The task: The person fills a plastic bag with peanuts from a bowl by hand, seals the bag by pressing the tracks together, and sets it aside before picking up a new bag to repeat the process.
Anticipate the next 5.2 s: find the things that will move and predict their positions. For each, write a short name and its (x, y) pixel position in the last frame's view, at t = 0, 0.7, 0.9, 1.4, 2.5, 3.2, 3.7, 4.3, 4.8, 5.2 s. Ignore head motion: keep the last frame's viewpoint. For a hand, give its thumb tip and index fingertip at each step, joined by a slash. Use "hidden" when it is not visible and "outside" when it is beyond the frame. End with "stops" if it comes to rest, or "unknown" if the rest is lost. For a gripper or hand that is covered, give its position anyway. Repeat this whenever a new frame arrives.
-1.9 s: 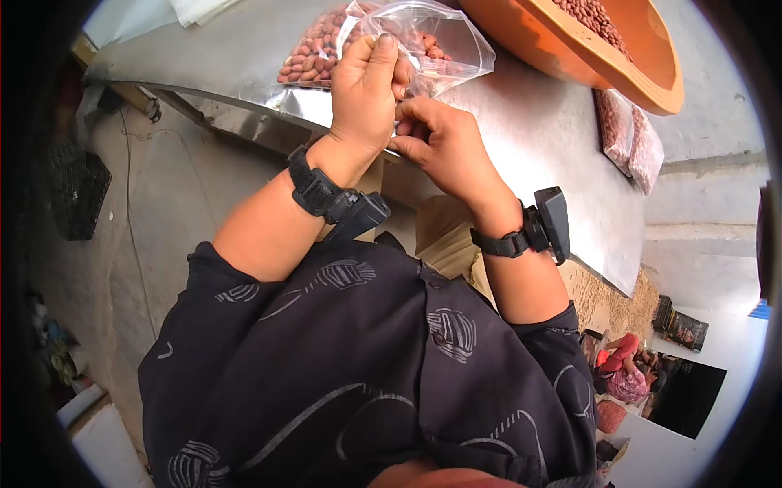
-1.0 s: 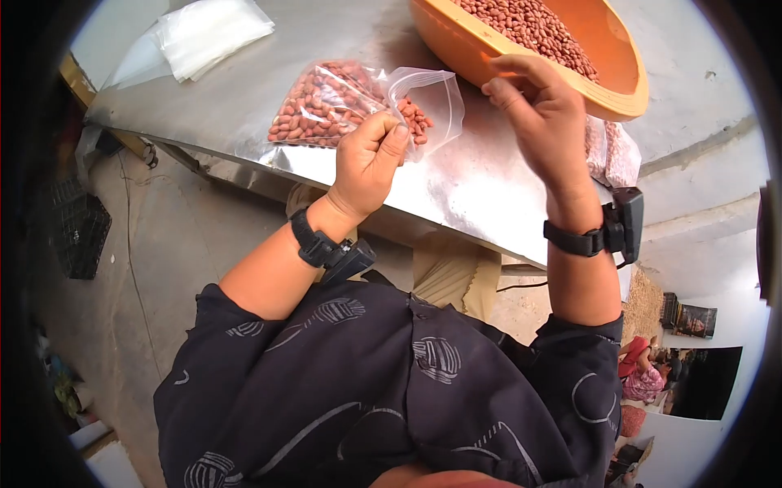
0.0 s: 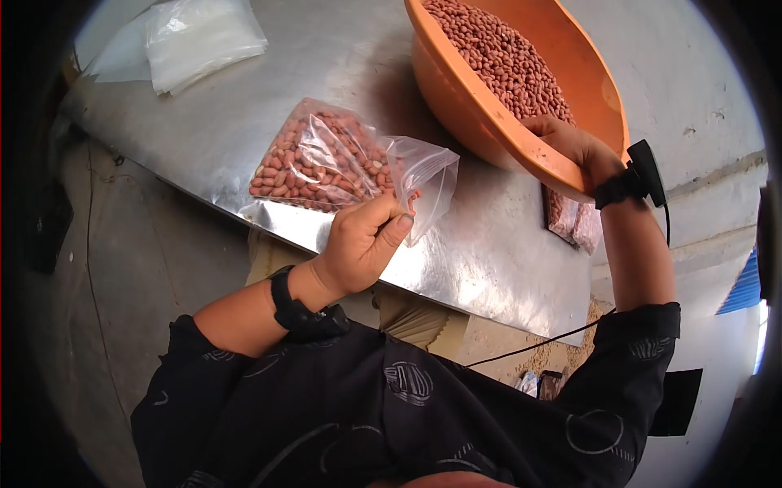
clear zip bag filled with peanuts: (342, 161) (333, 155) (332, 155) (331, 163) (318, 159) (323, 157) (321, 153) (318, 158) (309, 159) (327, 162)
left hand: (409, 220)/(403, 226) (408, 218)/(400, 226) (406, 220)/(401, 225) (401, 214)/(396, 219) (404, 217)/(397, 219) (403, 216)/(400, 218) (402, 217)/(399, 218) (400, 217)/(396, 215) (396, 213)/(392, 214) (382, 200)/(387, 214)
right hand: (513, 146)/(498, 141) (471, 78)/(472, 67) (485, 111)/(469, 101) (528, 92)/(526, 93) (402, 179)/(378, 159) (500, 86)/(499, 67) (475, 100)/(465, 96) (435, 186)/(439, 181) (369, 142)/(368, 140) (441, 122)/(443, 112)

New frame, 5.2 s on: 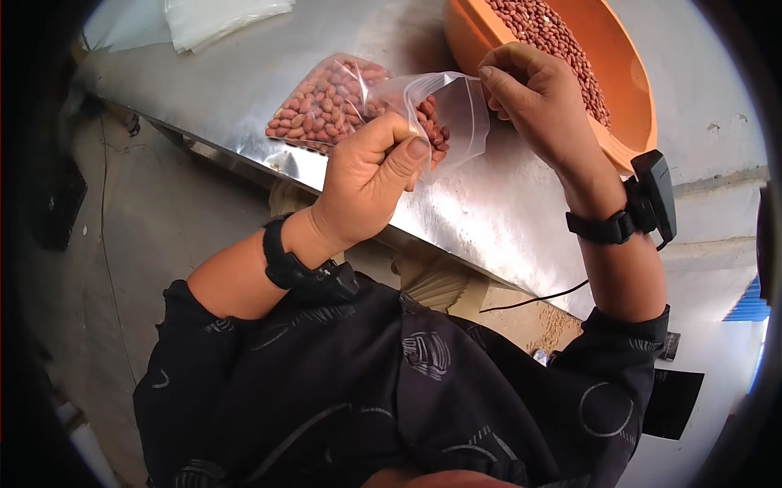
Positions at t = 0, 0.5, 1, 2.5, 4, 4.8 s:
clear zip bag filled with peanuts: (364, 107) (453, 113) (510, 174) (519, 164) (536, 196) (535, 192)
left hand: (421, 143)/(424, 159) outside/(444, 17) (575, 44)/(555, 23) (501, 57)/(496, 26) (594, 162)/(592, 145) (591, 157)/(594, 142)
right hand: (478, 76)/(478, 68) (554, 91)/(545, 91) (600, 142)/(594, 149) (602, 159)/(594, 136) (605, 185)/(605, 166) (605, 175)/(597, 165)

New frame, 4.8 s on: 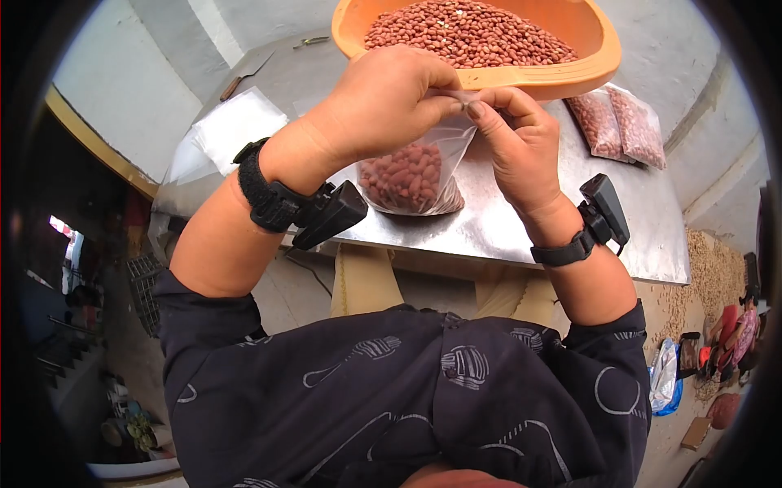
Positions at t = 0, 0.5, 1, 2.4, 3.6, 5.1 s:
clear zip bag filled with peanuts: (413, 163) (405, 154) (397, 152) (370, 165) (398, 148) (603, 215)
left hand: (447, 102)/(445, 89) (385, 102)/(379, 92) (327, 106)/(320, 103) (324, 110)/(331, 106) (327, 96)/(331, 91) (457, 229)/(455, 181)
right hand: (473, 104)/(467, 103) (474, 100)/(470, 100) (478, 101)/(475, 98) (343, 97)/(354, 95) (504, 112)/(511, 114) (632, 252)/(620, 209)

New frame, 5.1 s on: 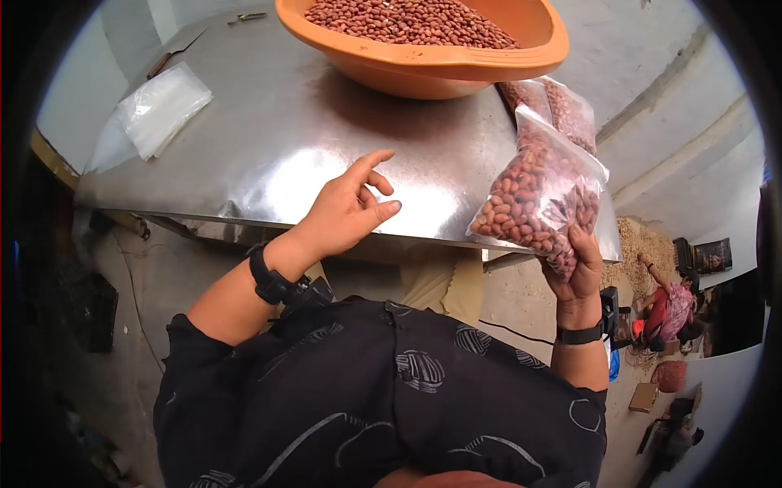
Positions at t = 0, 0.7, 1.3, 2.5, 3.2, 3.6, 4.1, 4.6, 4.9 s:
clear zip bag filled with peanuts: (544, 193) (545, 106) (542, 108) (549, 108) (552, 111) (547, 107) stops
left hand: (393, 206)/(391, 157) (361, 193)/(367, 155) (368, 197)/(376, 158) (366, 197)/(375, 160) (364, 196)/(373, 159) (359, 196)/(368, 167) (165, 127)/(160, 119) (169, 131)/(165, 125) (164, 128)/(163, 127)
right hand: (575, 227)/(560, 188) (563, 103)/(561, 105) (539, 94)/(545, 76) (543, 127)/(541, 93) (567, 140)/(578, 115) (576, 145)/(578, 122) (498, 203)/(497, 177) (494, 203)/(492, 182) (492, 203)/(490, 185)

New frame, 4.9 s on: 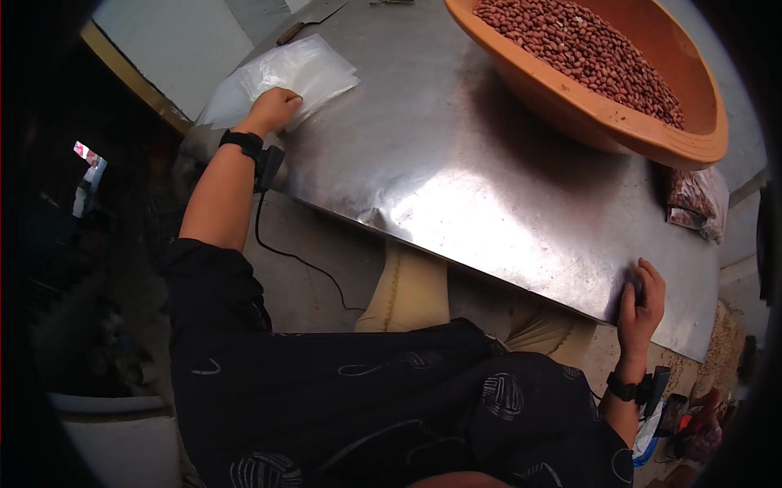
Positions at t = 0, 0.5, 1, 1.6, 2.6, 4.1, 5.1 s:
clear plastic zip bag: (301, 73) (301, 73) (288, 68) (285, 69) (490, 200) (473, 196) (447, 163)
left hand: (299, 102)/(297, 100) (296, 102)/(289, 103) (288, 84)/(280, 76) (290, 67)/(285, 74) (524, 246)/(507, 243) (494, 216)/(486, 217) (487, 201)/(491, 166)

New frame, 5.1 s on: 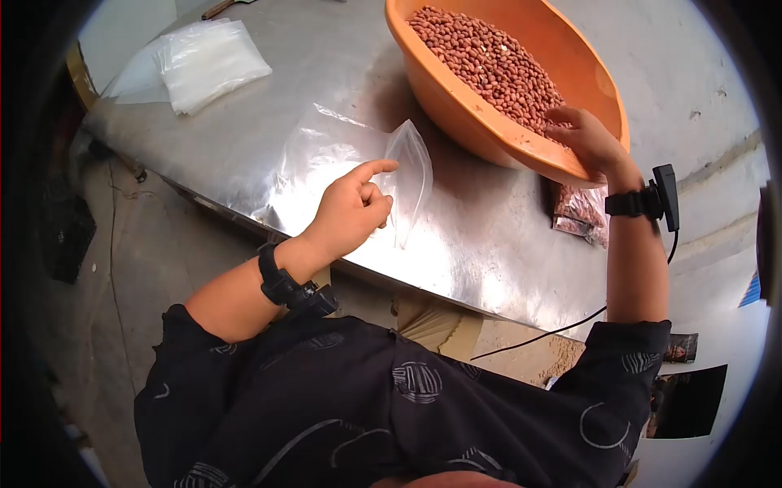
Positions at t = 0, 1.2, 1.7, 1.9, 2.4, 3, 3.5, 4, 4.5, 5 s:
clear plastic zip bag: (352, 165) (340, 163) (349, 174) (360, 173) (357, 176) (335, 176) (340, 162) (340, 159) (335, 162) (331, 167)
left hand: (387, 203)/(393, 171) (380, 210)/(396, 170) (383, 218)/(411, 178) (391, 222)/(420, 191) (401, 220)/(415, 194) (386, 199)/(385, 145) (378, 194)/(377, 139) (379, 198)/(378, 140) (378, 197)/(378, 140) (378, 191)/(371, 135)
right hand: (551, 127)/(546, 111) (460, 87)/(459, 79) (515, 99)/(511, 96) (520, 73)/(514, 73) (421, 175)/(420, 174) (402, 179)/(397, 174) (534, 61)/(520, 49) (491, 78)/(489, 51) (501, 79)/(502, 75) (413, 197)/(417, 199)

